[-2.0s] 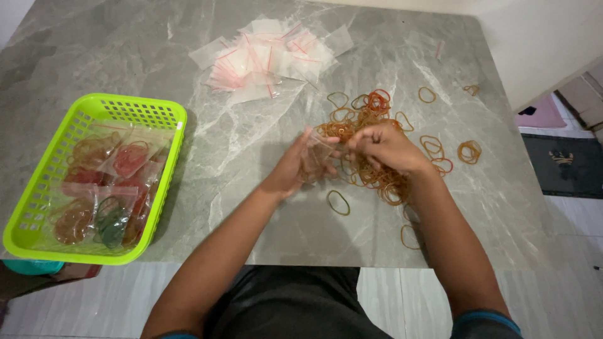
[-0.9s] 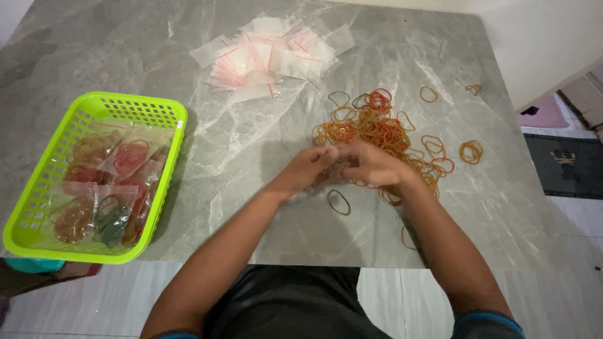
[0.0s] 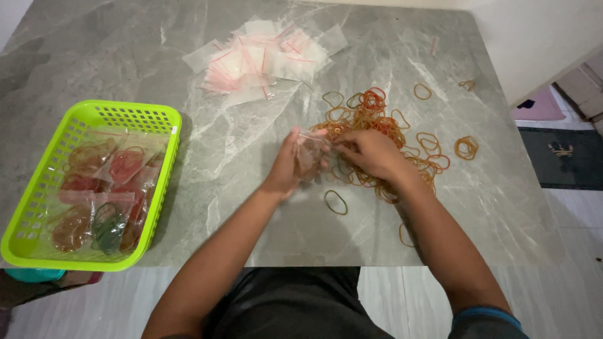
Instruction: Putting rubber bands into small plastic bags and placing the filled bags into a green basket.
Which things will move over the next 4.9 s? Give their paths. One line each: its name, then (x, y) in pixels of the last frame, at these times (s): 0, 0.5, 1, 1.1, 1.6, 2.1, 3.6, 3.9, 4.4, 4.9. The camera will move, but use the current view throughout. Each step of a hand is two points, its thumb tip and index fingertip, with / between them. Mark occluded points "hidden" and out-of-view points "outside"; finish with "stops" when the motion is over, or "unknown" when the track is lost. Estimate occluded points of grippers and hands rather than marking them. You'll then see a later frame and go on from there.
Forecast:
left hand: (296, 127)/(326, 131) (288, 124)/(320, 127) (289, 124)/(319, 127) (289, 123)/(320, 127) (290, 125)/(320, 129) (288, 124)/(320, 128) (289, 126)/(328, 131) (294, 127)/(332, 135) (284, 125)/(325, 132) (299, 128)/(330, 137)
right hand: (337, 149)/(333, 144) (331, 163)/(326, 150) (329, 167)/(329, 163) (328, 164)/(330, 160) (324, 162)/(326, 148) (333, 158)/(335, 149) (335, 146)/(334, 135) (338, 138)/(335, 126) (335, 157)/(326, 161) (343, 132)/(341, 136)

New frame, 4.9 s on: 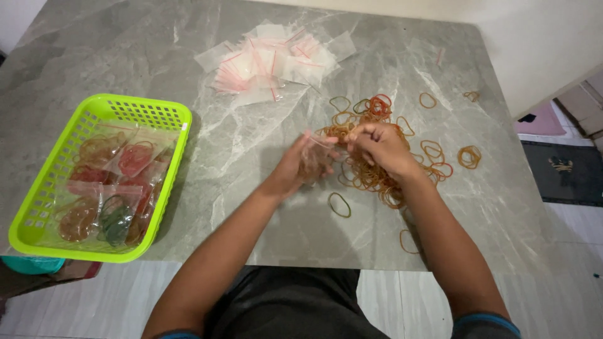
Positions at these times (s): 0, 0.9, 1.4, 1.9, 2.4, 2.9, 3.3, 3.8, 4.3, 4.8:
small clear zip bag of rubber bands: (317, 156) (326, 168) (322, 160) (318, 159) (322, 162) (323, 171) (324, 171) (325, 169) (323, 161) (317, 158)
left hand: (307, 130)/(337, 140) (330, 143)/(342, 162) (318, 135)/(340, 144) (314, 133)/(335, 140) (323, 134)/(341, 148) (332, 141)/(347, 155) (332, 145)/(342, 163) (334, 136)/(342, 158) (324, 134)/(339, 151) (312, 130)/(332, 134)
right hand: (350, 136)/(348, 140) (336, 162)/(326, 155) (351, 147)/(345, 140) (340, 163)/(339, 159) (334, 150)/(332, 139) (321, 173)/(331, 182) (332, 155)/(336, 171) (334, 158)/(328, 174) (351, 136)/(334, 138) (330, 167)/(337, 163)

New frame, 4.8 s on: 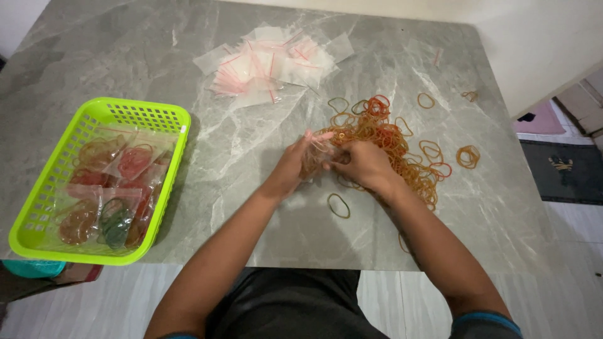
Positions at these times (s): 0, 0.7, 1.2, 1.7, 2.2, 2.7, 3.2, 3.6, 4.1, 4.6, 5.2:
small clear zip bag of rubber bands: (316, 158) (312, 155) (309, 149) (306, 149) (308, 150) (310, 153) (311, 157) (312, 157) (312, 154) (323, 167) (324, 171)
left hand: (310, 130)/(331, 135) (305, 127)/(327, 130) (299, 123)/(323, 125) (293, 120)/(318, 121) (294, 120)/(319, 123) (302, 123)/(330, 131) (303, 128)/(332, 134) (301, 129)/(333, 133) (299, 126)/(331, 131) (328, 139)/(343, 155) (328, 151)/(326, 172)
right hand: (329, 167)/(336, 163) (325, 164)/(330, 162) (332, 160)/(336, 156) (333, 161)/(327, 154) (336, 156)/(336, 153) (330, 153)/(332, 147) (331, 142)/(332, 130) (332, 140)/(334, 130) (333, 167)/(329, 167) (335, 150)/(336, 150) (324, 178)/(319, 176)

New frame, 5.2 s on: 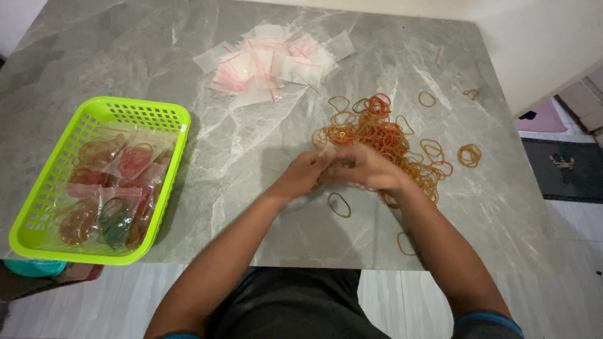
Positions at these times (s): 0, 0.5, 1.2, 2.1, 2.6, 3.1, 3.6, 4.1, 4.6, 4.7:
small clear zip bag of rubber bands: (326, 170) (325, 159) (327, 153) (325, 155) (327, 158) (328, 156) (329, 157) (330, 155) (337, 155) (338, 156)
left hand: (329, 150)/(328, 172) (341, 151)/(338, 144) (338, 143)/(335, 146) (332, 147)/(333, 147) (330, 150)/(331, 149) (329, 145)/(329, 143) stops
right hand: (325, 177)/(321, 175) (334, 169)/(328, 162) (337, 151)/(337, 146) (336, 149)/(335, 145) (335, 148)/(336, 149) (339, 145)/(339, 142) (337, 148)/(338, 146) (340, 145)/(341, 140) (331, 140)/(329, 143) (331, 143)/(328, 145)

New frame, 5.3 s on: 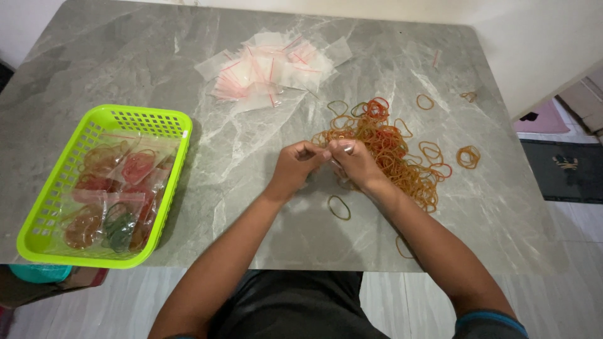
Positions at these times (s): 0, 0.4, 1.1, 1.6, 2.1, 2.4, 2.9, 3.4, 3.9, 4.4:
small clear zip bag of rubber bands: (337, 158) (335, 158) (331, 157) (327, 153) (328, 156) (324, 155) (329, 155) (315, 143) (318, 142) (335, 131)
left hand: (331, 153)/(325, 156) (331, 156)/(325, 158) (331, 157)/(325, 161) (323, 144)/(319, 146) (321, 145)/(320, 145) (314, 143)/(314, 144) (321, 148)/(320, 147) (299, 135)/(298, 133) (298, 133)/(298, 133) (318, 138)/(321, 135)
right hand: (329, 141)/(333, 161) (327, 139)/(332, 161) (330, 137)/(332, 160) (330, 138)/(330, 133) (328, 143)/(331, 135) (335, 138)/(335, 138) (337, 136)/(337, 138) (328, 149)/(327, 142) (337, 141)/(338, 140) (343, 131)/(343, 128)

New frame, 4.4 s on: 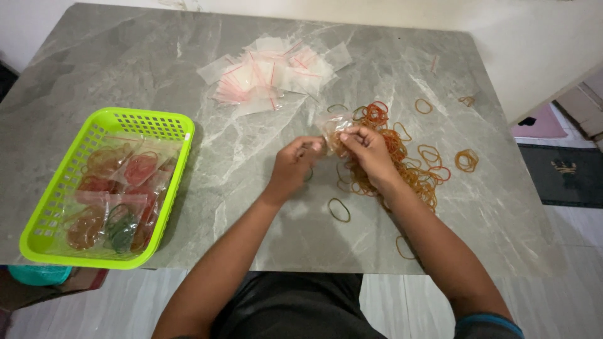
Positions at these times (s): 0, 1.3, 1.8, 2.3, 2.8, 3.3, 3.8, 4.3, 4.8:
small clear zip bag of rubber bands: (335, 135) (338, 136) (336, 136) (333, 138) (332, 138) (325, 142) (325, 147) (328, 141) (315, 135)
left hand: (319, 142)/(321, 139) (327, 152)/(326, 150) (324, 154)/(318, 154) (321, 152)/(320, 149) (323, 154)/(317, 138) (327, 155)/(322, 153) (325, 155)/(320, 157) (321, 156)/(314, 134) (298, 147)/(296, 137)
right hand: (343, 134)/(343, 132) (342, 135)/(345, 139) (343, 132)/(344, 135) (340, 136)/(340, 136) (340, 136)/(339, 134) (326, 155)/(327, 149) (334, 140)/(334, 138) (351, 131)/(348, 129) (335, 139)/(338, 122)

